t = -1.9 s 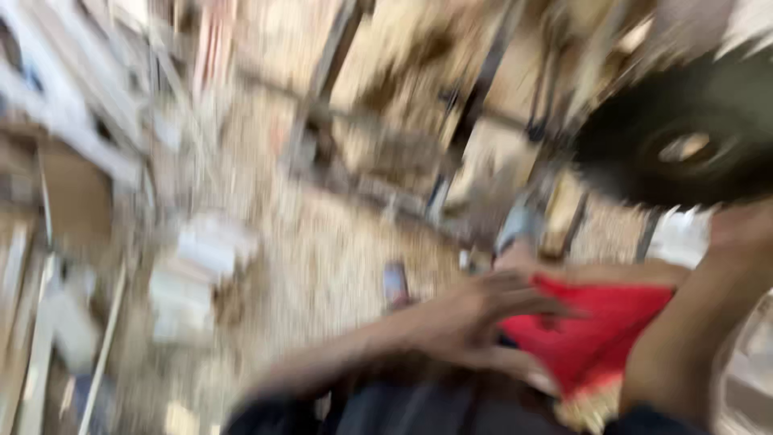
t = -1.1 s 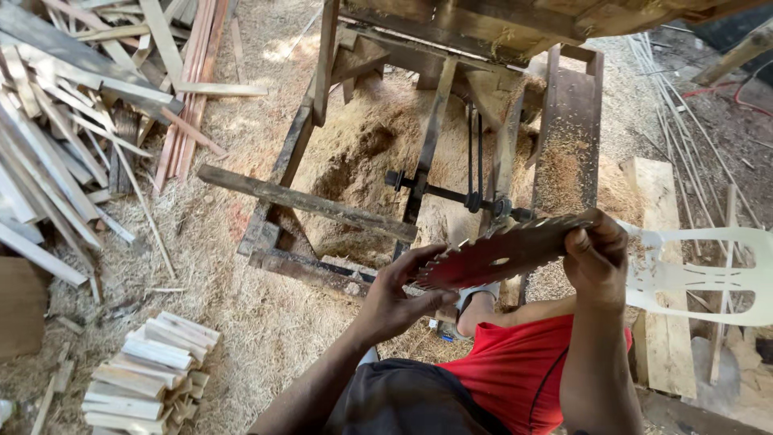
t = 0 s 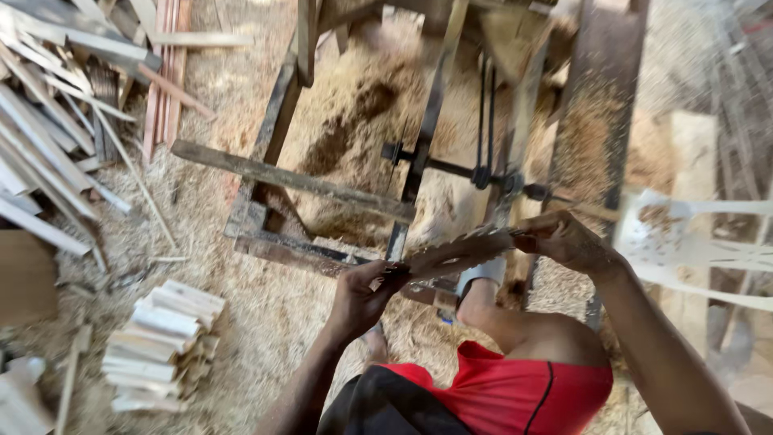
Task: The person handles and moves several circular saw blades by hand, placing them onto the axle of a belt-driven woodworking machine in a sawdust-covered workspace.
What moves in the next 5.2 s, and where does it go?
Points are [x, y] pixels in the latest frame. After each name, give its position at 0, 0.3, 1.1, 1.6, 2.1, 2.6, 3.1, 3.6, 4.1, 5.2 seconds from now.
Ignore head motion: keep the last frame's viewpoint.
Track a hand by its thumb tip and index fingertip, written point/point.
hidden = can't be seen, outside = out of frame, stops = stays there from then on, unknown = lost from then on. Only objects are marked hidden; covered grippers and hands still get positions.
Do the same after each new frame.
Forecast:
dark toothed circular saw blade: [453, 256] [424, 254] [409, 258] [390, 236] [390, 228] [393, 225] [394, 223] [393, 223] [393, 225] [414, 220]
left hand: [403, 278]/[405, 268] [394, 269]/[395, 262] [381, 255]/[378, 262] [362, 225]/[361, 230] [361, 218]/[361, 225] [364, 214]/[365, 220] [365, 211]/[364, 215] [364, 212]/[363, 218] [361, 221]/[360, 224] [384, 238]/[386, 240]
right hand: [519, 244]/[507, 239] [470, 245]/[463, 244] [441, 243]/[438, 254] [421, 237]/[419, 245] [420, 229]/[419, 239] [422, 224]/[420, 233] [423, 221]/[421, 229] [423, 220]/[420, 229] [425, 217]/[425, 228] [437, 193]/[436, 200]

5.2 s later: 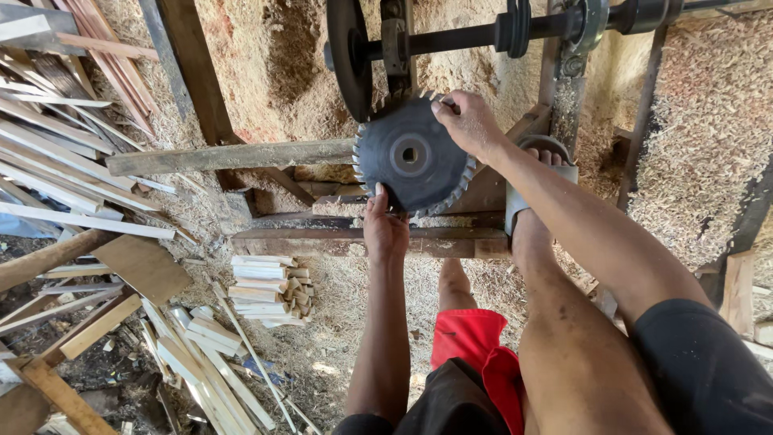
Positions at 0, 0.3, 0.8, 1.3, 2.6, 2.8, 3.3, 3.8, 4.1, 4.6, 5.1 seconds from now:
dark toothed circular saw blade: [411, 155] [409, 150] [409, 146] [410, 143] [419, 203] [394, 190] [379, 185] [380, 182] [379, 179] [382, 177] [384, 174]
left hand: [378, 192]/[382, 192] [381, 190]/[384, 188] [388, 189]/[390, 182] [392, 188]/[394, 180] [381, 230]/[379, 227] [354, 205]/[360, 205] [336, 196]/[343, 195] [337, 192]/[344, 194] [337, 189]/[345, 194] [340, 190]/[347, 190] [343, 193]/[348, 191]
right hand: [429, 103]/[434, 111] [419, 92]/[430, 100] [409, 85]/[428, 98] [405, 80]/[423, 89] [463, 168]/[462, 171] [435, 167]/[438, 173] [420, 167]/[425, 178] [421, 162]/[422, 171] [421, 160]/[423, 170] [421, 154]/[424, 165] [420, 143]/[427, 157]

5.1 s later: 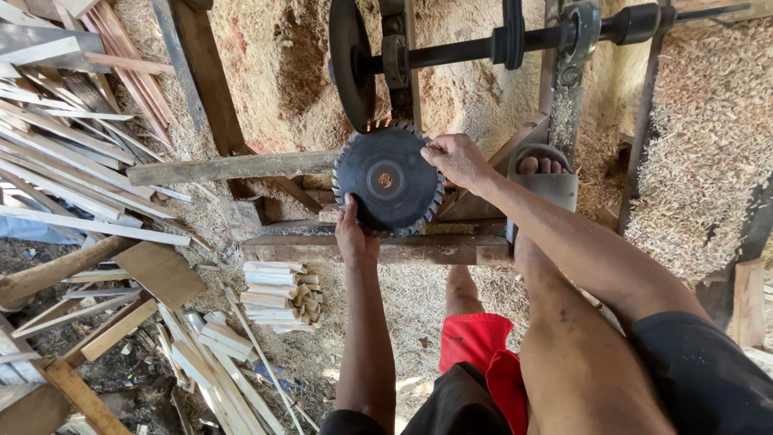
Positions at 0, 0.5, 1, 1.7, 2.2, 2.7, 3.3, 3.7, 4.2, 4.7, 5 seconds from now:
dark toothed circular saw blade: [385, 180] [389, 181] [410, 164] [413, 148] [414, 147] [443, 216] [415, 217] [386, 198] [380, 189] stops
left hand: [346, 198]/[351, 196] [354, 203]/[357, 200] [391, 205]/[392, 197] [405, 195]/[410, 191] [414, 194]/[418, 190] [409, 254]/[411, 247] [376, 239]/[378, 237] [347, 201]/[352, 204] [341, 186]/[342, 194] [343, 185]/[345, 188] [343, 185]/[346, 187]
right hand: [419, 150]/[427, 162] [423, 147]/[432, 160] [422, 112]/[438, 124] [396, 90]/[413, 95] [395, 92]/[417, 98] [496, 188]/[488, 188] [461, 184]/[455, 178] [421, 176]/[423, 180] [417, 173]/[418, 179] stops

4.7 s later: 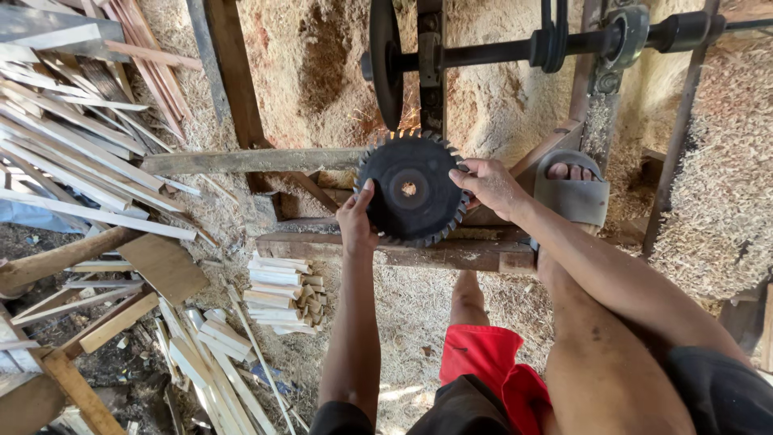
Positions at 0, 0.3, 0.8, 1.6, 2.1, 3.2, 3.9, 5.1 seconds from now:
dark toothed circular saw blade: [409, 188] [410, 184] [412, 181] [419, 178] [432, 178] [447, 145] [453, 164] [445, 205]
left hand: [369, 181]/[371, 185] [369, 181]/[372, 184] [371, 179]/[373, 181] [375, 184]/[382, 184] [390, 192]/[396, 194] [421, 186]/[427, 182] [430, 201]/[430, 193] [404, 222]/[405, 228]
right hand: [448, 172]/[448, 179] [450, 169]/[450, 177] [453, 163]/[454, 172] [454, 147]/[456, 156] [462, 142]/[465, 151] [439, 88]/[451, 88] [463, 121]/[472, 123] [484, 167]/[482, 172]

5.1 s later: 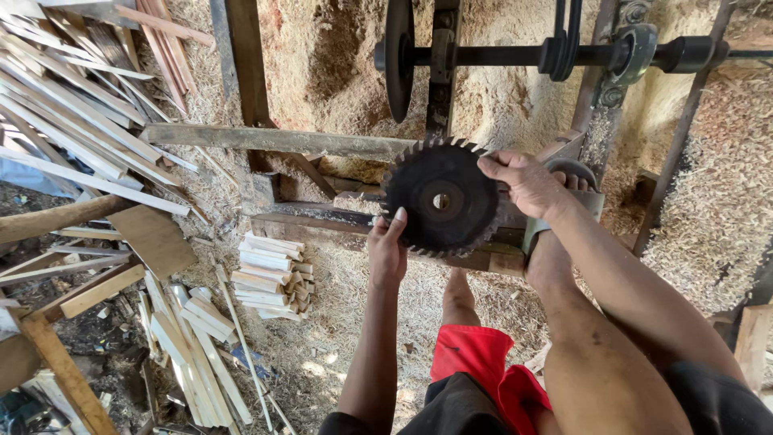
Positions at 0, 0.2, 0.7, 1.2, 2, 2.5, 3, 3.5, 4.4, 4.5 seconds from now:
dark toothed circular saw blade: [442, 199] [425, 191] [411, 180] [411, 177] [411, 176] [419, 171] [412, 175] [421, 174] [441, 149] [442, 148]
left hand: [400, 213]/[401, 219] [382, 197]/[385, 204] [368, 177]/[372, 184] [369, 175]/[373, 181] [370, 174]/[373, 178] [376, 176]/[386, 178] [369, 175]/[374, 181] [378, 182]/[385, 190] [415, 185]/[418, 180] [417, 185]/[420, 180]
right hand: [483, 166]/[481, 171] [463, 173]/[463, 179] [452, 167]/[450, 175] [453, 165]/[449, 169] [453, 162]/[450, 170] [457, 147]/[458, 155] [451, 158]/[454, 167] [459, 149]/[460, 155] [455, 97]/[466, 102] [452, 95]/[465, 98]

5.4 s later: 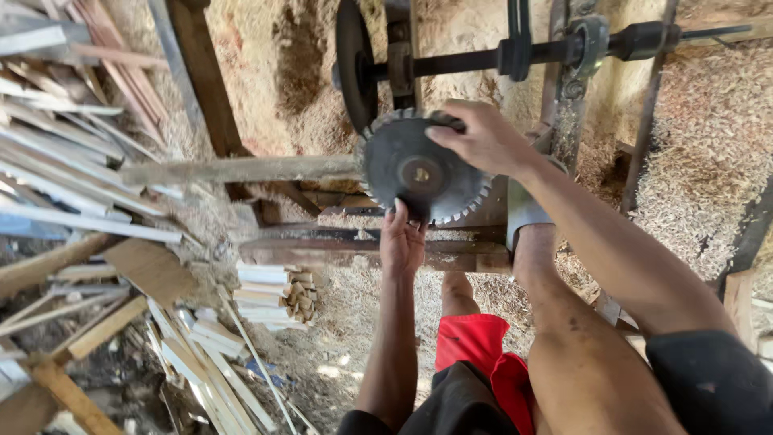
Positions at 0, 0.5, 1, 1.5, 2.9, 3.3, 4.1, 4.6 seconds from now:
dark toothed circular saw blade: [423, 170] [444, 227] [409, 215] [385, 201] [383, 191] [385, 189] [387, 188] [418, 176]
left hand: [401, 204]/[404, 196] [402, 256]/[402, 248] [370, 225]/[374, 220] [346, 201]/[345, 212] [345, 191]/[347, 192] [346, 193]/[351, 193] [349, 195]/[352, 203] [385, 204]/[393, 196]
right hand: [432, 137]/[437, 139] [502, 214]/[493, 209] [447, 195]/[448, 194] [424, 193]/[426, 196] [424, 183]/[426, 188] [424, 177]/[429, 184] [426, 175]/[430, 182] [440, 140]/[444, 145]

